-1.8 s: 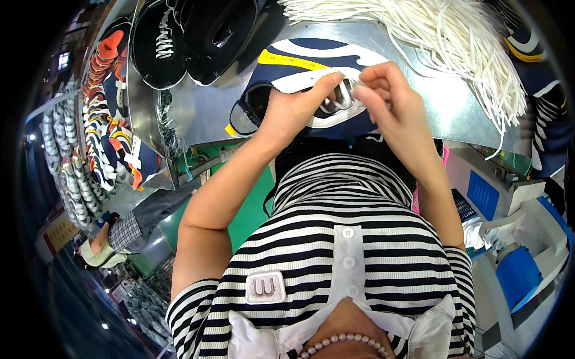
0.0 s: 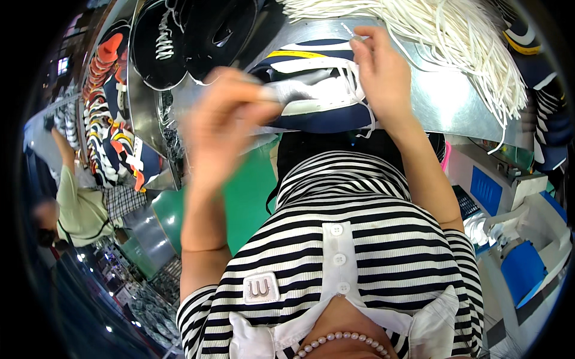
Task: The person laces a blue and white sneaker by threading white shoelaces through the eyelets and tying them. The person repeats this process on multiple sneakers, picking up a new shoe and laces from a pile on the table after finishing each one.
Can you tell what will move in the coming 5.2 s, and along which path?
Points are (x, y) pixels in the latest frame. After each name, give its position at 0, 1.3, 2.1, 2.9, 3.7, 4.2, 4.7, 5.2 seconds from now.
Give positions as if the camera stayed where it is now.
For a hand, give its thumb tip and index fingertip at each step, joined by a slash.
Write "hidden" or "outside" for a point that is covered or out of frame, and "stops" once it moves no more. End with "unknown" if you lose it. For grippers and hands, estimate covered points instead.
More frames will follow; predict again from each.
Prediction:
navy and white sneaker upper: (314, 88) (305, 88) (303, 99) (298, 106) (306, 100) (312, 91) (307, 53) (316, 73)
white shoelace: (346, 85) (319, 79) (337, 113) (331, 110) (337, 95) (334, 87) (339, 60) (349, 70)
small lacing hook tool: (356, 37) (340, 97) (349, 82) (342, 83) (376, 89) (393, 123) (418, 105) (389, 101)
left hand: (247, 107)/(234, 86) (327, 116)/(318, 102) (325, 131)/(317, 123) (314, 96)/(287, 70) (311, 88)/(292, 62) (320, 127)/(297, 85) (328, 87)/(320, 81) (329, 87)/(331, 71)
right hand: (354, 43)/(362, 34) (333, 92)/(342, 91) (335, 86)/(328, 66) (337, 85)/(338, 74) (363, 96)/(371, 85) (370, 112)/(381, 102) (378, 112)/(378, 104) (361, 109)/(362, 103)

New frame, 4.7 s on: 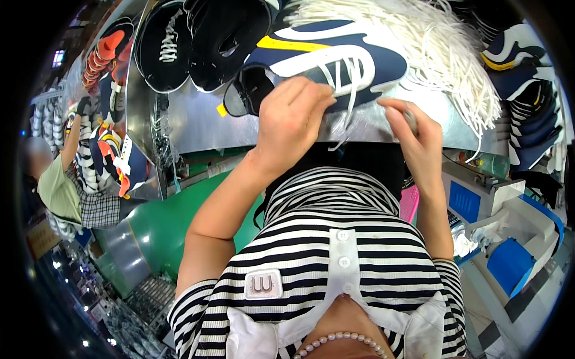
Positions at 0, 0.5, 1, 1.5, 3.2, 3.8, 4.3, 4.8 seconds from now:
navy and white sneaker upper: (316, 68) (318, 89) (312, 89) (315, 89) (323, 112) (313, 114) (312, 118) (316, 114)
white shoelace: (343, 77) (348, 87) (347, 83) (347, 83) (359, 117) (338, 117) (345, 123) (335, 123)
small lacing hook tool: (406, 118) (381, 115) (370, 72) (366, 117) (503, 66) (355, 106) (369, 112) (377, 103)
left hand: (330, 100)/(326, 94) (328, 102)/(331, 88) (341, 105)/(324, 96) (344, 109)/(330, 98) (336, 139)/(335, 132) (332, 109)/(321, 84) (335, 112)/(320, 86) (329, 113)/(325, 88)
right hand: (372, 124)/(371, 118) (357, 122)/(357, 117) (360, 75)/(365, 66) (362, 119)/(365, 118) (459, 58)/(468, 43) (351, 106)/(346, 91) (356, 116)/(362, 98) (339, 108)/(344, 102)

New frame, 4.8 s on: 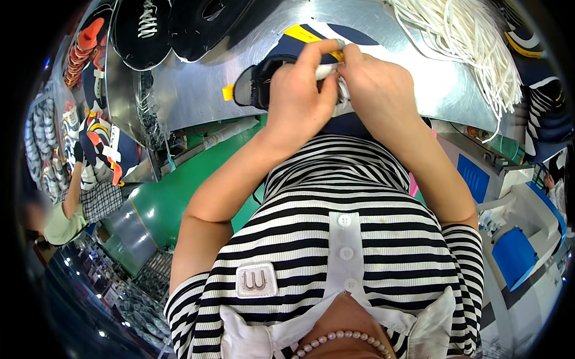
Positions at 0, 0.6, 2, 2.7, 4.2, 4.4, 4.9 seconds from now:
navy and white sneaker upper: (319, 79) (320, 75) (326, 62) (326, 55) (143, 23) (145, 7) (141, 16)
white shoelace: (342, 90) (356, 76) (350, 51) (351, 47) (144, 32) (146, 8) (146, 9)
navy and white sneaker upper: (211, 20) (211, 20) (211, 20) (211, 20) (211, 20) (211, 20) (221, 4)
small lacing hook tool: (393, 69) (403, 59) (376, 67) (361, 78) (361, 64) (386, 63) outside
left hand: (334, 78)/(330, 49) (339, 83)/(332, 41) (340, 86)/(328, 66) (346, 89)/(350, 73) outside outside outside
right hand: (346, 72)/(353, 66) (383, 56)/(387, 37) (352, 61)/(353, 63) (346, 72)/(353, 76) (348, 68)/(347, 58) (369, 58)/(374, 49) outside

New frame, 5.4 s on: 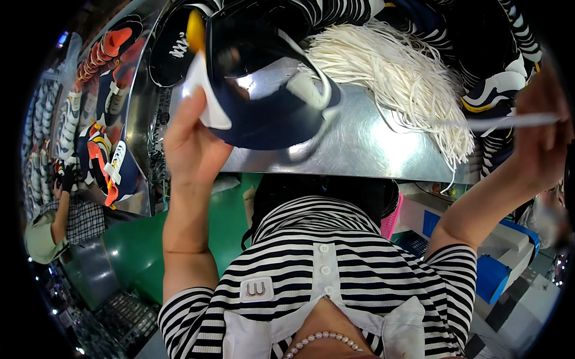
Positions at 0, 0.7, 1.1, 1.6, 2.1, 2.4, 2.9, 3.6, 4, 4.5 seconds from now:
navy and white sneaker upper: (262, 85) (284, 128) (293, 112) (297, 118) (289, 130) (289, 118) (291, 120) (297, 102) (290, 127) (287, 126)
white shoelace: (499, 122) (330, 130) (341, 153) (332, 156) (322, 159) (319, 150) (324, 142) (346, 151) (334, 130) (332, 105)
small lacing hook tool: (347, 64) (334, 102) (342, 125) (350, 131) (339, 123) (369, 123) (375, 104) (378, 215) (358, 104) (351, 130)
left hand: (195, 93)/(226, 67) (300, 91)/(296, 115) (304, 97)/(316, 108) (316, 116)/(318, 122) (324, 133)/(326, 121) (305, 123)/(310, 123) (302, 149)/(298, 131) (300, 119)/(295, 105) (311, 134)/(304, 118) (325, 122)/(307, 122)
right hand: (557, 106)/(541, 98) (318, 101)/(315, 100) (327, 123)/(323, 124) (340, 135)/(341, 122) (332, 126)/(338, 122) (359, 128)/(364, 112) (359, 106)/(364, 98) (366, 218)/(364, 215) (346, 103)/(329, 106) (344, 125)/(340, 124)

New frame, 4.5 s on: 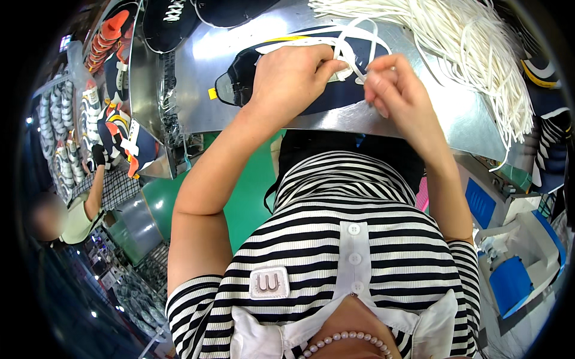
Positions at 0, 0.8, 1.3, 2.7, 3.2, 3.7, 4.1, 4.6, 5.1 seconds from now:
navy and white sneaker upper: (304, 72) (311, 74) (305, 75) (342, 71) (339, 72) (332, 66) (339, 65) (333, 66) (333, 69)
white shoelace: (355, 45) (352, 50) (357, 118) (333, 67) (342, 60) (272, 49) (390, 80) (383, 77) (375, 86)
small lacing hook tool: (381, 77) (403, 71) (416, 67) (431, 75) (404, 70) (412, 45) (438, 47) (403, 55) (390, 66)
left hand: (346, 66)/(325, 66) (331, 88)/(341, 73) (317, 92)/(320, 94) (281, 71)/(281, 65) (307, 59)/(306, 55) (135, 75)/(142, 61) (320, 69)/(319, 65) (342, 78)/(326, 63) (359, 52)/(358, 63)
right hand: (371, 71)/(367, 70) (348, 84)/(359, 75) (374, 79)/(398, 56) (414, 69)/(428, 65) (384, 67)/(391, 55) (397, 45)/(401, 41) (424, 41)/(413, 38) (378, 52)/(376, 43) (368, 64)/(377, 48)

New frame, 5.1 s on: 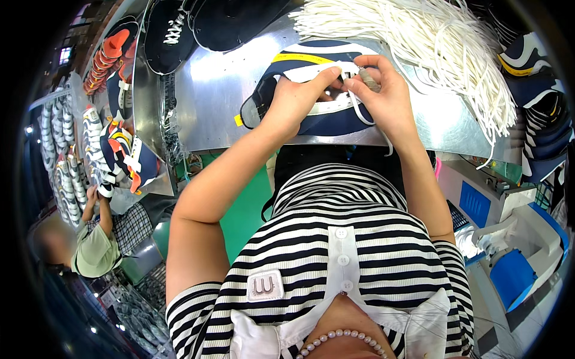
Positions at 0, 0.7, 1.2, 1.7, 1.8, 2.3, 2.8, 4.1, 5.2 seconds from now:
navy and white sneaker upper: (316, 88) (320, 89) (313, 90) (319, 97) (310, 96) (309, 97) (311, 92) (306, 108) (301, 117)
white shoelace: (356, 101) (355, 110) (347, 109) (350, 93) (263, 68) (346, 98) (334, 86) (336, 130) (334, 122)
small lacing hook tool: (368, 80) (369, 87) (375, 62) (356, 53) (356, 52) (368, 78) (352, 115) (342, 111) (342, 88)
left hand: (338, 71)/(339, 81) (336, 80)/(335, 85) (330, 94)/(331, 90) (252, 94)/(264, 81) (99, 126)/(111, 106) (325, 111)/(316, 100) (326, 111)/(309, 90) (320, 133)/(318, 133) (319, 103)/(294, 79)
right hand: (348, 80)/(356, 64) (359, 86)/(360, 80) (366, 69)/(361, 64) (353, 56)/(358, 50) (351, 55)/(357, 48) (364, 90)/(365, 74) (346, 116)/(349, 107) (332, 124)/(326, 113) (335, 90)/(335, 78)

